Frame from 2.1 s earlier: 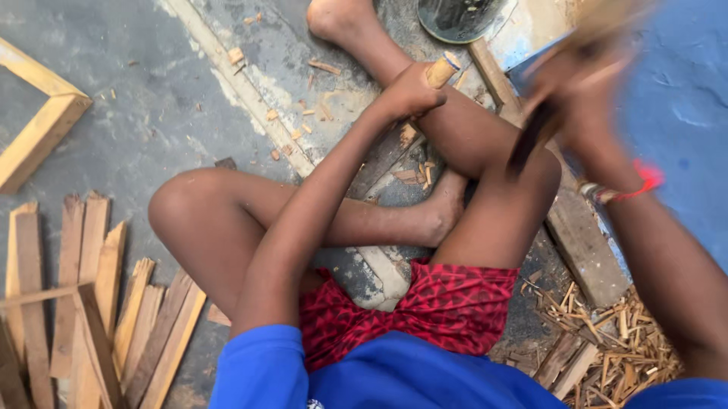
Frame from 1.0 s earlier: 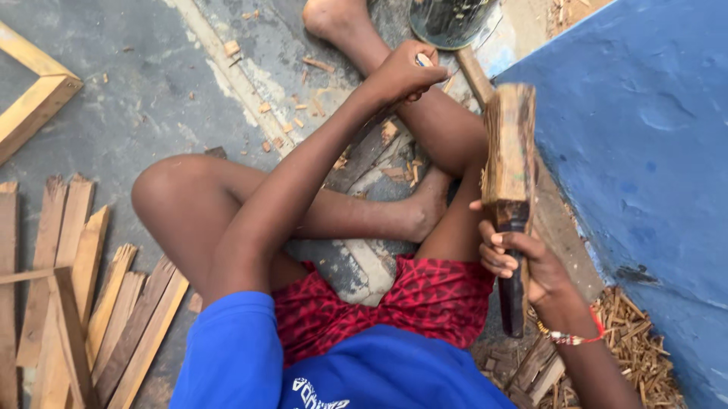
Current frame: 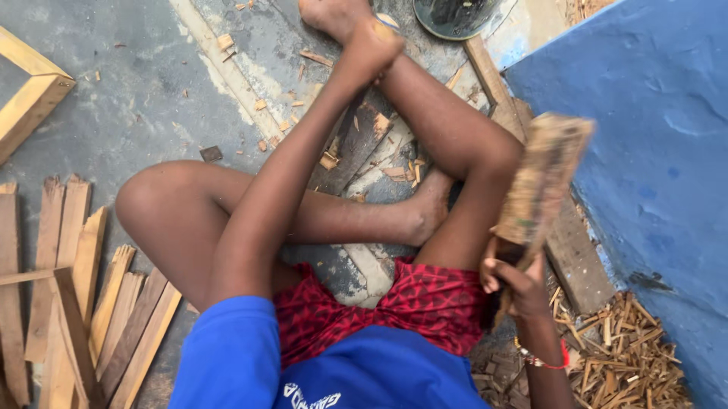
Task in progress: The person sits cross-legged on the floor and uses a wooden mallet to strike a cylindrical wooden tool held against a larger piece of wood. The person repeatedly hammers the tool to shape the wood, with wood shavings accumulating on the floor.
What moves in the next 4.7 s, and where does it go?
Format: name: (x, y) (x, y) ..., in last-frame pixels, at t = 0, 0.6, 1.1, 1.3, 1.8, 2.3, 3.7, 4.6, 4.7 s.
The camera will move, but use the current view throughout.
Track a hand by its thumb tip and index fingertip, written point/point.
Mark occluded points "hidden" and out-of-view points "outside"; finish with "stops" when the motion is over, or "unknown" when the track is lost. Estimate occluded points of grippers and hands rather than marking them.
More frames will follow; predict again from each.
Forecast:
wooden mallet: (535, 199) (453, 62) (440, 63) (530, 4) (475, 139) (533, 246) (537, 230) (517, 225) (521, 227)
wooden-handled chisel: (373, 55) (376, 58) (379, 60) (386, 59) (362, 52) (346, 101) hidden hidden hidden
left hand: (398, 40)/(392, 53) (413, 57)/(407, 66) (408, 63)/(402, 68) (408, 61)/(399, 68) (385, 69)/(381, 70) (377, 94)/(365, 87) (366, 44)/(361, 61) unknown
right hand: (491, 259)/(493, 224) (467, 124)/(460, 101) (457, 120)/(460, 102) (525, 97)/(517, 66) (473, 202)/(474, 160) (503, 300)/(512, 283) (488, 278)/(532, 251) (474, 268)/(514, 244) (474, 269)/(513, 246)

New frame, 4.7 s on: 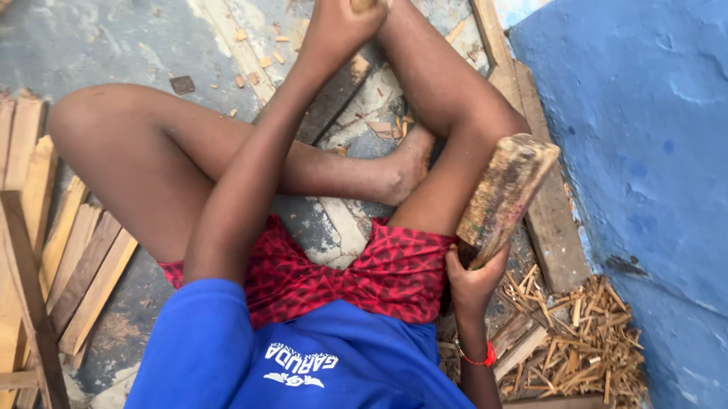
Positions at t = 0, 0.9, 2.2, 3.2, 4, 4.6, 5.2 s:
wooden mallet: (502, 207) (499, 216) (301, 168) (478, 162) (467, 170) stops
wooden-handled chisel: hidden (229, 93) (264, 91) (289, 61) (335, 20) (137, 42) (265, 41)
right hand: (451, 248)/(492, 226) (449, 260)/(487, 236) (317, 282)/(327, 242) (418, 275)/(426, 255) (437, 236)/(448, 233) (436, 232)/(446, 232) (431, 234)/(440, 233)

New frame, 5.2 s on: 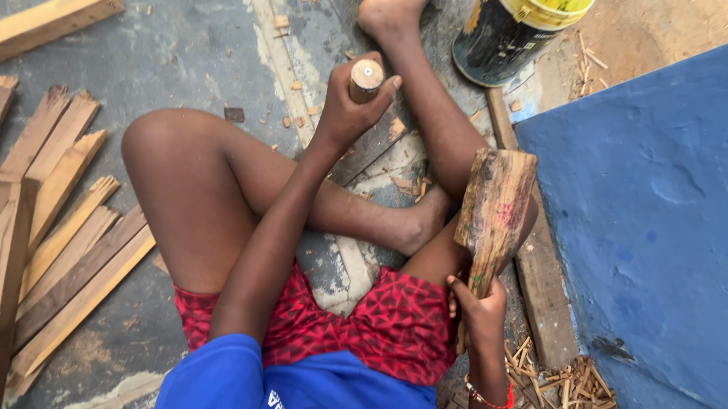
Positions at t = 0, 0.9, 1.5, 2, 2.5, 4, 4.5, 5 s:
wooden mallet: (493, 225) (490, 226) (489, 225) (493, 225) (491, 227) (570, 38) (578, 56) (558, 38)
wooden-handled chisel: (362, 91) (386, 79) (377, 86) (331, 92) (379, 72) (423, 76) (419, 64) (419, 68)
left hand: (398, 81)/(380, 89) (417, 70)/(403, 79) (414, 79)/(401, 84) (372, 90)/(360, 77) (416, 59)/(399, 74) (440, 77)/(436, 73) (433, 71)/(432, 69) (437, 77)/(432, 76)
right hand: (451, 280)/(459, 280) (450, 280)/(459, 280) (451, 281)/(459, 281) (454, 281)/(462, 281) (453, 282)/(462, 282) (541, 78)/(546, 88) (555, 117)/(560, 107) (559, 90)/(558, 84)

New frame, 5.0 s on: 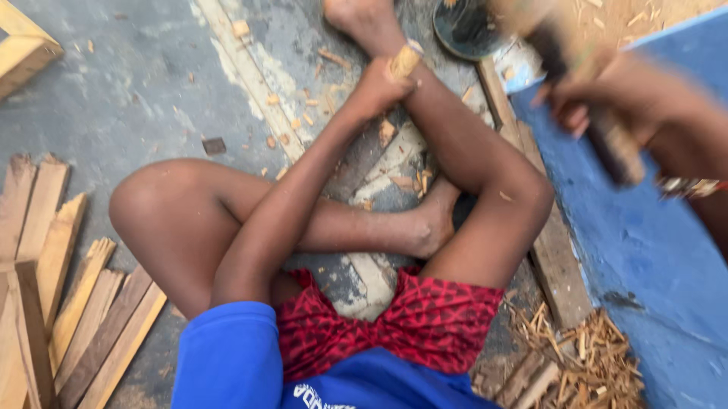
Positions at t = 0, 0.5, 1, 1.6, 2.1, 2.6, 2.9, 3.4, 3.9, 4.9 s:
wooden mallet: (546, 40) (502, 121) (481, 276) (470, 267) (463, 267) (469, 267) (580, 249) (462, 224) (420, 180) (491, 241)
wooden-handled chisel: (394, 75) (373, 81) (327, 127) (255, 168) (314, 141) (328, 146) (351, 159) (353, 147) (356, 127) (273, 103)
left hand: (414, 83)/(409, 81) (390, 90)/(385, 84) (365, 124)/(352, 123) (295, 137)/(276, 151) (353, 128)/(336, 142) (366, 139)/(350, 146) (386, 155)/(367, 153) (383, 144)/(372, 139) (390, 142)/(379, 126) (271, 50)/(267, 84)
right hand: (551, 98)/(550, 91) (495, 215)/(495, 184) (453, 334)/(467, 313) (446, 326)/(460, 295) (438, 328)/(456, 297) (443, 328)/(457, 300) (487, 327)/(513, 298) (448, 321)/(467, 299) (449, 269)/(453, 247) (452, 300)/(460, 295)

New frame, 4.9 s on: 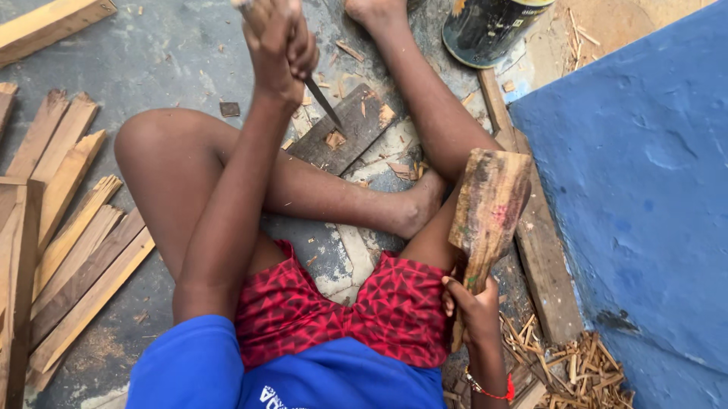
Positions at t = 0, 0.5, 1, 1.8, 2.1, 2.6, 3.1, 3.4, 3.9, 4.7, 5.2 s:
wooden mallet: (488, 222) (492, 218) (492, 217) (628, 129) (399, 137) outside (552, 215) (492, 221) (510, 223) (517, 226) (517, 222)
wooden-handled chisel: (291, 59) (340, 64) (341, 64) (360, 96) (363, 98) (367, 100) (372, 82) (395, 65) (350, 85) (273, 124) (304, 112)
left hand: (294, 10)/(289, 42) (374, 56)/(358, 68) (373, 58)/(357, 78) (385, 95)/(370, 100) (388, 106)/(385, 98) (394, 93)/(382, 89) (388, 87)/(381, 83) (414, 77)/(404, 72) (382, 84)/(368, 87) (294, 97)/(279, 114) (340, 101)/(321, 118)
right hand: (447, 279)/(455, 276) (447, 275)/(454, 274) (449, 273)/(458, 271) (496, 242)/(504, 240) (389, 253)/(403, 230) (471, 148)/(489, 137) (484, 282)/(495, 275) (449, 283)/(461, 282) (459, 278)/(465, 280) stops

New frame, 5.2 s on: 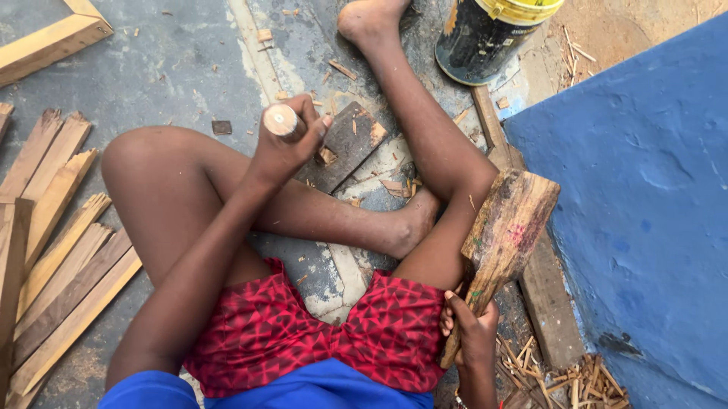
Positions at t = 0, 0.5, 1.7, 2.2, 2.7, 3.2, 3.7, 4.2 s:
wooden-handled chisel: (292, 130) (304, 98) (350, 101) (266, 99) (298, 102) (287, 102) (293, 96) (314, 102)
left hand: (329, 120)/(309, 135) (323, 68)/(318, 67) (371, 92)/(361, 90) (279, 74)/(265, 71) (332, 98)/(301, 91) (327, 89)/(306, 95) (325, 81)/(310, 84) (349, 103)/(332, 91)

